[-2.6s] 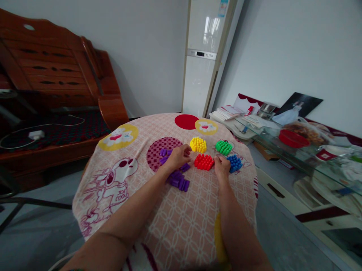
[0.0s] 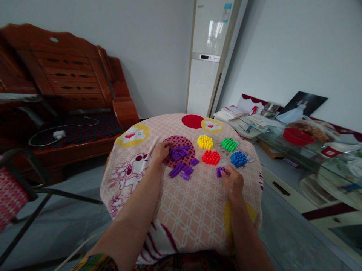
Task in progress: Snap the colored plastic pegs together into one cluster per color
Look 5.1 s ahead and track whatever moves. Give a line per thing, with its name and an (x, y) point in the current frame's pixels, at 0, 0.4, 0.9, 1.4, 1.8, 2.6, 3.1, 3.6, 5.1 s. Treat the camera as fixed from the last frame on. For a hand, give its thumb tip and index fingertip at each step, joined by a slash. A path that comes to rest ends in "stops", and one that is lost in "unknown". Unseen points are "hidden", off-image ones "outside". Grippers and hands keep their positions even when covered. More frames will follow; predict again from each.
purple peg cluster: (220, 172) (223, 165) (219, 167) (220, 167) (219, 167) (221, 168) (219, 168) stops
left hand: (168, 148)/(174, 144) (169, 147)/(174, 144) (187, 152)/(188, 149) (194, 151)/(196, 149) (209, 166)/(213, 165) (218, 170)/(217, 167) (181, 149)/(183, 147) (187, 142)/(190, 147) (187, 149)/(189, 144)

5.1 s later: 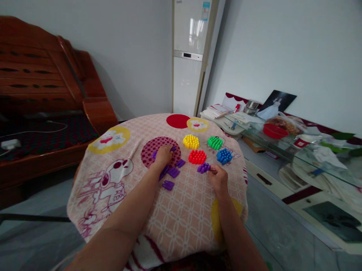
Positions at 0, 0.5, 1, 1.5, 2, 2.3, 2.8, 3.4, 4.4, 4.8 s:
left hand: (172, 150)/(174, 146) (177, 152)/(179, 149) (190, 160)/(197, 157) (197, 165)/(200, 164) (173, 153)/(172, 152) (170, 158)/(168, 155) (204, 170)/(204, 169) (200, 166)/(198, 164) (197, 175)/(196, 173) (199, 178)/(198, 171)

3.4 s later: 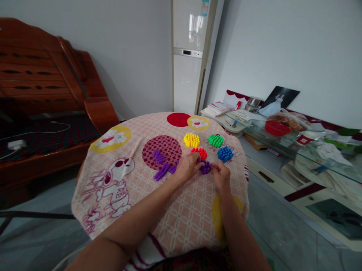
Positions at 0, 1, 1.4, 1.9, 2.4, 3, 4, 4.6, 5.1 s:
left hand: (200, 164)/(198, 162) (197, 173)/(196, 171) (199, 176)/(198, 169) (183, 168)/(182, 165) (184, 167)/(188, 166) (194, 166)/(196, 164) (189, 168)/(190, 162) (177, 164)/(179, 159) (172, 165)/(174, 161)

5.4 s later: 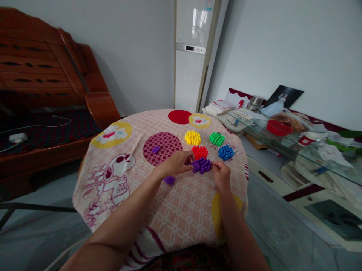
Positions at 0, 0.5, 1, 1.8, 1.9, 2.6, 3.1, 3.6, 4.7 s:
purple peg piece: (169, 180) (169, 180) (169, 180) (169, 180) (169, 180) (169, 180) (169, 180) (169, 180) (192, 167)
purple peg piece: (156, 150) (156, 150) (156, 150) (184, 156) (187, 157) (190, 161) (191, 159) hidden hidden
left hand: (190, 166)/(193, 163) (198, 172)/(197, 170) (196, 164)/(193, 163) (182, 152)/(184, 153) (185, 155)/(189, 154) (188, 161)/(193, 158) (189, 160)/(193, 160) (207, 172)/(208, 172) (193, 171)/(198, 170)

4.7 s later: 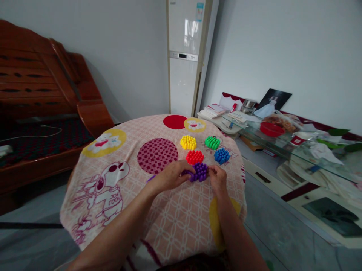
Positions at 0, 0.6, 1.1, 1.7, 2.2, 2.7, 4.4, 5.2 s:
red peg cluster: (195, 157) (195, 157) (195, 157) (195, 157) (195, 157) (195, 157) (158, 159) (152, 160)
yellow peg cluster: (188, 143) (188, 143) (188, 143) (188, 143) (188, 143) (188, 143) (171, 145) (167, 147)
green peg cluster: (213, 143) (213, 143) (213, 143) (213, 143) (213, 143) (213, 143) (183, 151) (183, 155)
blue peg cluster: (222, 156) (222, 156) (222, 156) (222, 156) (222, 156) (222, 156) (176, 164) hidden
purple peg cluster: (199, 172) (201, 171) (198, 173) (198, 174) (198, 173) (201, 173) (173, 177) hidden
purple peg piece: (151, 178) (151, 178) (151, 183) (177, 173) (188, 175) hidden hidden hidden
left hand: (189, 177)/(194, 176) (198, 182)/(201, 178) (157, 177)/(154, 174) (175, 171)/(178, 171) (184, 167)/(184, 169) (203, 184)/(206, 171) (173, 131)/(172, 131) (180, 173)/(185, 169)
right hand: (210, 171)/(206, 169) (210, 171)/(206, 169) (210, 171)/(206, 169) (211, 171)/(207, 169) (210, 171)/(206, 169) (234, 159)/(233, 156) (174, 140)/(172, 136) (185, 149)/(184, 146)

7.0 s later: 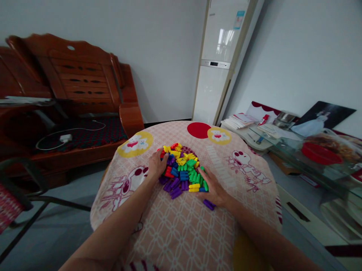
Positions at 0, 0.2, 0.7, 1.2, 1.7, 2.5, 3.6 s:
left hand: (167, 154)/(164, 149) (175, 150)/(175, 149) (168, 142)/(165, 140) (182, 145)/(182, 151) (169, 188)/(171, 161) (185, 150)/(187, 142) (202, 158)/(201, 158)
right hand: (196, 196)/(199, 169) (177, 183)/(182, 160) (201, 152)/(199, 149) (196, 157)/(194, 161) (201, 153)/(197, 151) (203, 164)/(201, 162) (211, 152)/(213, 149)

